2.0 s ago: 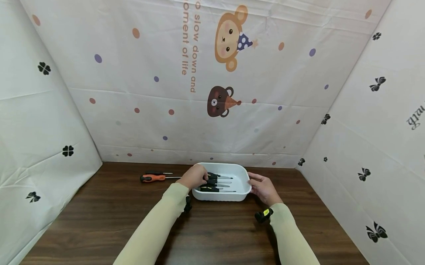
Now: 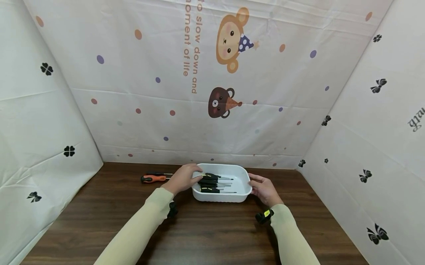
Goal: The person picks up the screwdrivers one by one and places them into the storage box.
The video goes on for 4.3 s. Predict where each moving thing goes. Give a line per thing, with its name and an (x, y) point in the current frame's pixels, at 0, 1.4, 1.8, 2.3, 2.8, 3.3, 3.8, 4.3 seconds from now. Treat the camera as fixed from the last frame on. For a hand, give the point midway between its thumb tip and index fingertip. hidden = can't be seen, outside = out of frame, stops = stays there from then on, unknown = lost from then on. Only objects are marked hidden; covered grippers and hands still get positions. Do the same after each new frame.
left hand: (203, 176) (160, 178) (153, 179) (151, 179) (151, 180) (151, 180) (150, 180) (146, 178)

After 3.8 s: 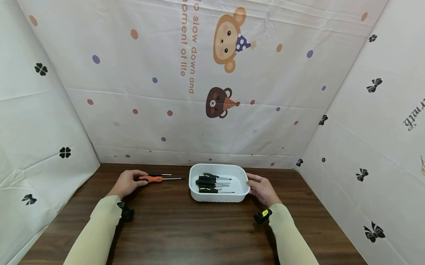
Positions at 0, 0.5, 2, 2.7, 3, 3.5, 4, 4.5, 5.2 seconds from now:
orange-handled screwdriver: (158, 179) (155, 177) (181, 168) (195, 171) (201, 172) (209, 173) (213, 174) stops
left hand: (147, 180) (144, 179) (169, 169) (185, 172) (191, 172) (198, 172) (205, 174) (207, 176) (207, 179)

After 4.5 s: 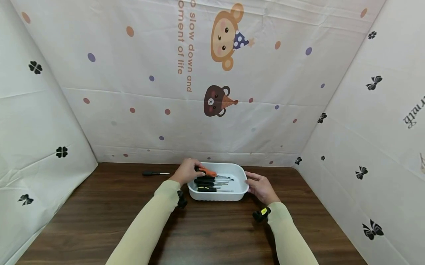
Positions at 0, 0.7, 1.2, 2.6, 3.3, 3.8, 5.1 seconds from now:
left hand: (206, 174) (205, 178) (204, 179) (187, 167) (163, 168) (156, 170) (152, 175)

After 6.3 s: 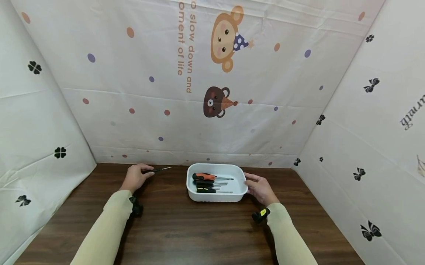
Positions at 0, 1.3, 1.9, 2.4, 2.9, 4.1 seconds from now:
small black screwdriver: (158, 170) (189, 170) (200, 176) (208, 180) (209, 184) (210, 186)
left hand: (153, 172) (182, 171) (192, 175) (201, 179) (204, 183) (204, 188)

